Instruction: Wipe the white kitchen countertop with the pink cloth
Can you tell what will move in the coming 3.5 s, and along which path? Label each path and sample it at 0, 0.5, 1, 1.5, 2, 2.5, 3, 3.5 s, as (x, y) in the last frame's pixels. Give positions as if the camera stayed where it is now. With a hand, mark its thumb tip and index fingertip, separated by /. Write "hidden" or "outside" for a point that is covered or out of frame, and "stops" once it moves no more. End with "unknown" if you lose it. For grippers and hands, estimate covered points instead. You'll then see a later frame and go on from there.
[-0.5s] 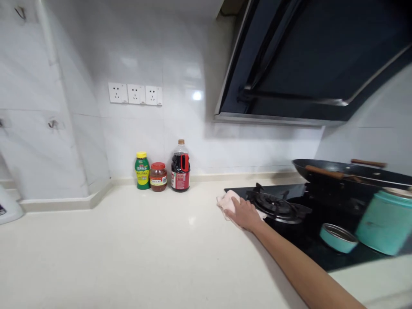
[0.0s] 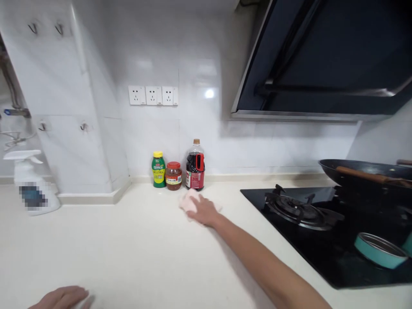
pink cloth: (195, 204) (224, 213) (272, 266) (129, 307) (322, 306) outside outside outside
right hand: (186, 213)/(191, 198) (217, 216)/(221, 206) (274, 283)/(273, 254) outside/(127, 285) outside/(305, 303) outside outside outside

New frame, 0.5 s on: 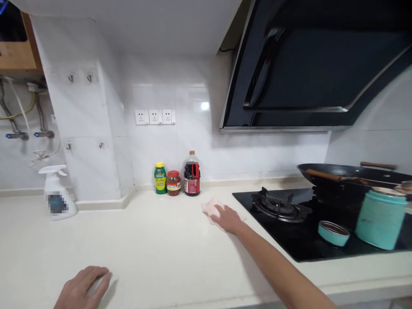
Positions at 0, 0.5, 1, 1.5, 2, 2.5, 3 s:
pink cloth: (217, 212) (254, 251) (144, 278) (287, 275) (207, 307) (273, 285) (229, 294)
left hand: (108, 277)/(108, 278) (112, 277)/(112, 275) (106, 273)/(106, 273) (106, 275)/(108, 272) (108, 277)/(109, 275) (109, 277)/(111, 276) (112, 273)/(113, 270)
right hand: (211, 215)/(215, 206) (254, 263)/(255, 242) (132, 300)/(141, 264) (288, 289)/(277, 275) outside/(206, 294) outside/(281, 278) outside/(226, 289)

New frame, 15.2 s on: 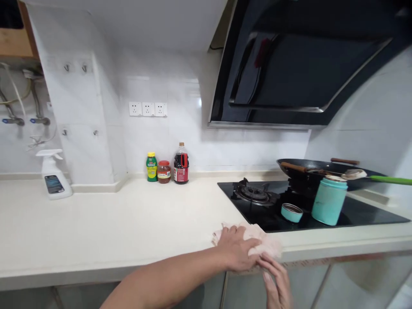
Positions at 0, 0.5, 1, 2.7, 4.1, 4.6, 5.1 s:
pink cloth: (252, 241) (233, 261) (176, 218) (34, 268) (147, 271) (33, 282) (84, 275)
left hand: (263, 261)/(262, 245) (254, 279)/(250, 248) (179, 217)/(173, 207) (42, 260)/(41, 252) (161, 285)/(168, 260) (45, 300)/(59, 262) (96, 295)/(111, 256)
right hand: (265, 274)/(259, 261) (251, 246)/(247, 237) (226, 232)/(225, 230) unknown

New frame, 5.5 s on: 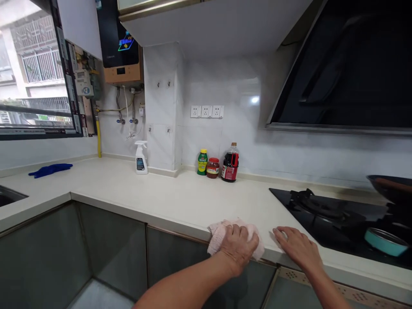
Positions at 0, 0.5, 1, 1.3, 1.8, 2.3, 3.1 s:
pink cloth: (234, 238) (234, 247) (203, 226) (257, 242) (371, 271) (274, 246) (291, 254)
left hand: (250, 256)/(255, 234) (228, 254)/(230, 224) (195, 208)/(192, 209) (195, 208)/(192, 210) (196, 210)/(193, 210) stops
right hand: (277, 233)/(277, 230) (239, 258)/(240, 233) (204, 244)/(200, 221) (268, 261)/(260, 239) (384, 295)/(369, 259) (274, 260)/(267, 234) (307, 277)/(293, 243)

